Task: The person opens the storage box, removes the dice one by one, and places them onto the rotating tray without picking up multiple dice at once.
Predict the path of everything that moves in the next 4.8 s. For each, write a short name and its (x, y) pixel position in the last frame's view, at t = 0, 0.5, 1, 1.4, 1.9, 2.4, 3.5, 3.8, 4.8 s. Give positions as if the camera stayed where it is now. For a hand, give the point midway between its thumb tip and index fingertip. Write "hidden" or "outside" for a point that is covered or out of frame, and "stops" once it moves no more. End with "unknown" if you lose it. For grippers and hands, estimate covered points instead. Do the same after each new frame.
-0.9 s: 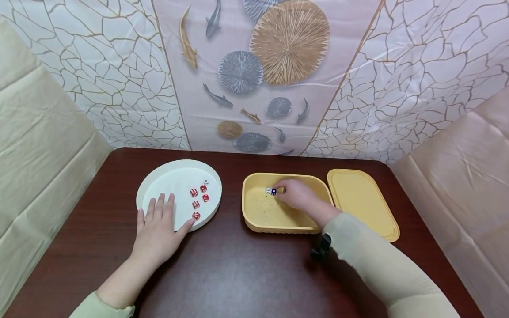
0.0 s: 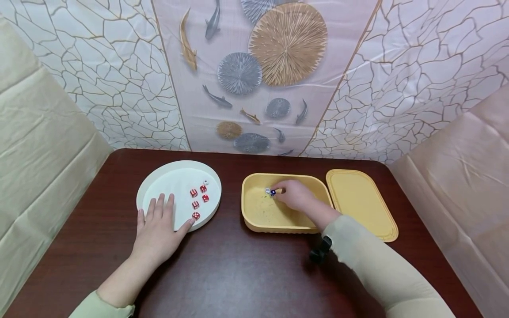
blue die: (272, 192) (267, 184) (234, 173) (210, 172) (193, 175) (194, 180) stops
right hand: (276, 192) (271, 184) (239, 175) (215, 173) (198, 177) (201, 180) (200, 174) (209, 168) (266, 177)

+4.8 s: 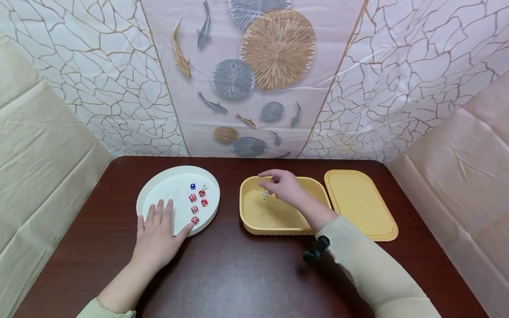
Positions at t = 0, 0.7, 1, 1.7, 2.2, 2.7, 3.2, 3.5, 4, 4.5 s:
white die with dark pips: (266, 193) (266, 193) (266, 193) (267, 195) (267, 195) (269, 190) (265, 182) (248, 178) (212, 178) hidden
right hand: (263, 180) (269, 187) (270, 192) (270, 195) (270, 195) (273, 191) (268, 182) (251, 179) (216, 181) unknown

